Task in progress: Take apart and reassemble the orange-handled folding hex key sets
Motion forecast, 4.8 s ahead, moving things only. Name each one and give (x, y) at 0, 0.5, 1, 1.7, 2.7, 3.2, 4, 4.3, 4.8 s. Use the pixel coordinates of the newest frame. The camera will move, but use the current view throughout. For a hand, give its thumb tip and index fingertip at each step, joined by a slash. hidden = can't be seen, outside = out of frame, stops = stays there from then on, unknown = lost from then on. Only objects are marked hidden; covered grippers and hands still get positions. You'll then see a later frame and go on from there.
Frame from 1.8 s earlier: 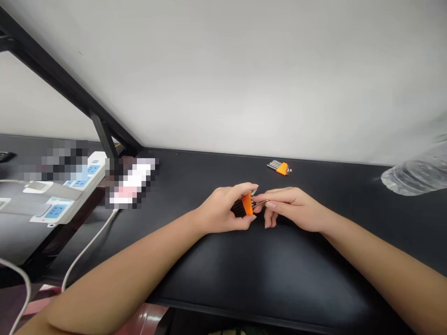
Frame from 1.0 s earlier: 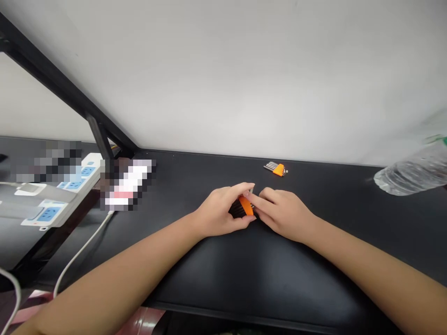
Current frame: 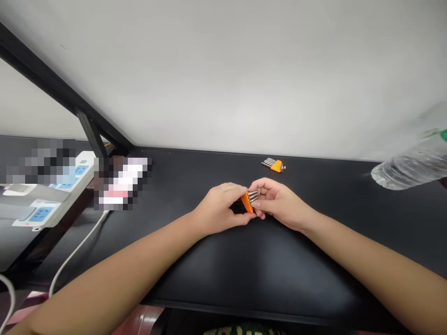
orange hex key set holder: (247, 202) (242, 196) (241, 193) (242, 198) (240, 192) (239, 194) (242, 199) (241, 199) (245, 203)
thin metal hex key: hidden (268, 196) (265, 195) (251, 200) (246, 194) hidden hidden hidden hidden
thin metal hex key: hidden hidden hidden hidden hidden (263, 199) (252, 208) stops
left hand: (252, 213)/(253, 198) (246, 205)/(246, 191) (246, 204)/(247, 185) (248, 208)/(249, 192) (245, 202)/(246, 184) (243, 202)/(246, 183) (252, 215)/(249, 191) (252, 214)/(248, 191) (251, 210)/(251, 191)
right hand: (251, 204)/(250, 192) (284, 201)/(282, 200) (279, 206)/(279, 211) (260, 201)/(253, 201) (259, 206)/(247, 199) (273, 200)/(271, 202) (260, 209)/(258, 216) (260, 210)/(259, 215) (266, 212)/(266, 219)

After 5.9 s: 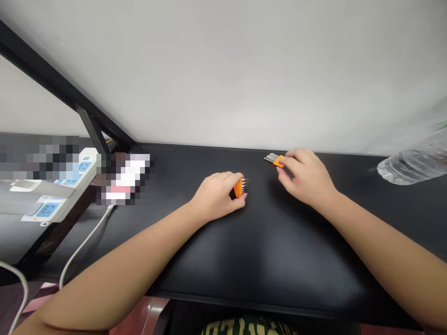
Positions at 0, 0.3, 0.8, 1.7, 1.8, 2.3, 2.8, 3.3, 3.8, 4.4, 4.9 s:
orange hex key set holder: (238, 188) (234, 178) (232, 170) stops
orange hex key set holder: (279, 161) (278, 164) (268, 171) (255, 202) (255, 202) (253, 202) (256, 201) (256, 197) (247, 197) (249, 189) (247, 187)
bunch of metal hex keys: hidden hidden hidden hidden hidden hidden hidden (280, 182) (282, 173) stops
large metal hex key: hidden hidden hidden hidden hidden hidden hidden hidden (277, 186) (262, 192) (261, 194)
left hand: (242, 193)/(243, 181) (237, 184)/(237, 171) (235, 184)/(234, 159) (259, 213)/(253, 201) (257, 210)/(251, 204) (260, 211)/(251, 203) (260, 209)/(252, 201) (257, 204)/(253, 196) (245, 203)/(247, 198) (246, 196)/(249, 184) (245, 194)/(248, 182)
right hand: (279, 170)/(278, 165) (277, 168)/(274, 165) (271, 173)/(269, 169) (260, 200)/(261, 202) (261, 200)/(261, 203) (260, 196)/(264, 201) (267, 192)/(271, 199) (286, 176)/(290, 182) (291, 190)/(290, 190) (275, 199)/(274, 202) (270, 198)/(268, 202)

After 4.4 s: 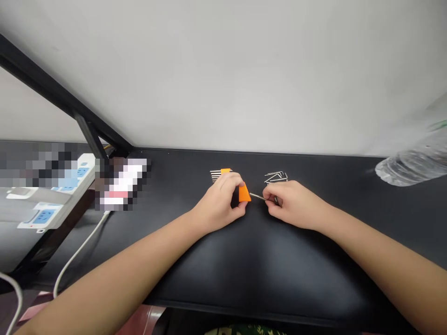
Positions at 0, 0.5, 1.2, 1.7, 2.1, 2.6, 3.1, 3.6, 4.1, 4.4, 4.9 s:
large metal hex key: (258, 196) (257, 198) (265, 215) (254, 209) (248, 202) (247, 202) (251, 208) stops
metal hex key: hidden hidden hidden hidden hidden (274, 192) (256, 205) (256, 203) (257, 204) (259, 202) (259, 200)
left hand: (242, 200)/(245, 188) (241, 198)/(244, 186) (249, 206)/(261, 186) (246, 201)/(252, 184) (242, 195)/(249, 175) (242, 196)/(250, 178) (244, 201)/(252, 187) stops
right hand: (272, 203)/(271, 206) (266, 202)/(265, 206) (248, 204)/(255, 208) (250, 202)/(248, 195) (283, 189)/(282, 191) (284, 193)/(282, 195) (266, 211)/(267, 215) (266, 210)/(263, 211) (262, 207)/(259, 208) (264, 205)/(261, 204) (262, 201)/(261, 201)

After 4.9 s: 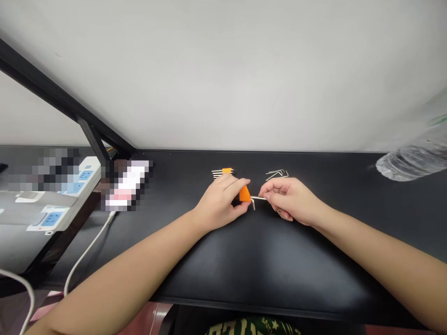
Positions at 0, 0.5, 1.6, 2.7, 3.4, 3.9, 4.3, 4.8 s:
orange hex key set holder: (244, 195) (246, 194) (248, 195) (248, 195) (255, 205) (251, 203) (248, 198) (244, 191)
metal hex key: hidden hidden hidden (261, 200) (264, 208) (258, 210) hidden hidden
left hand: (246, 198)/(252, 183) (248, 199)/(253, 183) (249, 199)/(256, 180) (250, 200)/(255, 183) (256, 208)/(264, 189) (251, 205)/(258, 189) (245, 204)/(254, 181) (243, 201)/(249, 179)
right hand: (264, 199)/(263, 199) (263, 196)/(268, 195) (258, 193)/(261, 197) (268, 204)/(264, 203) (262, 193)/(265, 199) (253, 207)/(266, 215) (289, 182)/(286, 179) (288, 200)/(289, 201)

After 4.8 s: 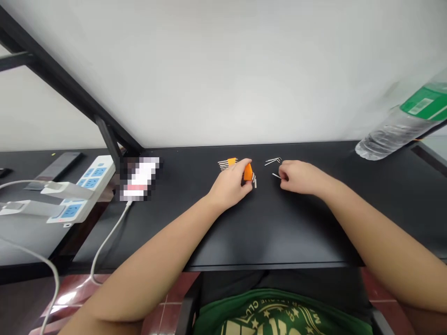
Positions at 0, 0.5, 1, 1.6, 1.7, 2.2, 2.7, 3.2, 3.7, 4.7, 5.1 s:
orange hex key set holder: (248, 172) (254, 177) (256, 180) (255, 178) (254, 178) (254, 177) (251, 175) (253, 178) (252, 180) (256, 182) (257, 182)
metal hex key: (277, 176) (264, 173) (261, 176) (262, 176) hidden hidden hidden hidden hidden hidden hidden
left hand: (248, 181)/(252, 161) (255, 184)/(258, 167) (257, 186)/(261, 171) (257, 186)/(260, 169) (256, 185)/(260, 168) (255, 184)/(259, 164) (254, 183)/(256, 165) (254, 185)/(257, 168) (252, 186)/(256, 170) (256, 188)/(262, 172) (257, 189)/(263, 173)
right hand: (286, 179)/(287, 179) (274, 175)/(270, 179) (268, 178)/(257, 178) (270, 174)/(263, 177) (271, 170)/(266, 170) (264, 176)/(258, 170) (280, 163)/(273, 158) (278, 165)/(271, 163) (283, 181)/(283, 182) (275, 179)/(269, 182) (276, 180)/(269, 183)

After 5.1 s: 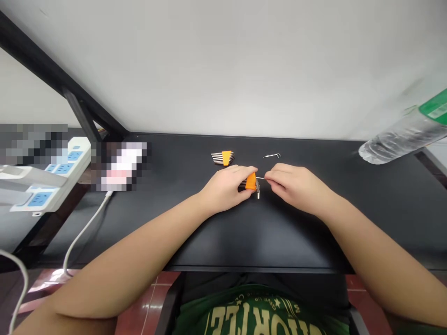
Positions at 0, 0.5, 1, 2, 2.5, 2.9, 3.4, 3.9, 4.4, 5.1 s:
thin metal hex key: (272, 155) (272, 155) (272, 155) (269, 155) (271, 163) (272, 166) (264, 174) (265, 180) (268, 182) (262, 177)
right hand: (271, 182)/(264, 183) (268, 182)/(262, 185) (270, 178)/(267, 175) (278, 158)/(272, 157) (278, 164)/(277, 168) (281, 169)/(279, 175) (272, 183)/(270, 183) (270, 186)/(268, 182) (267, 181)/(270, 179) (260, 171)/(264, 180)

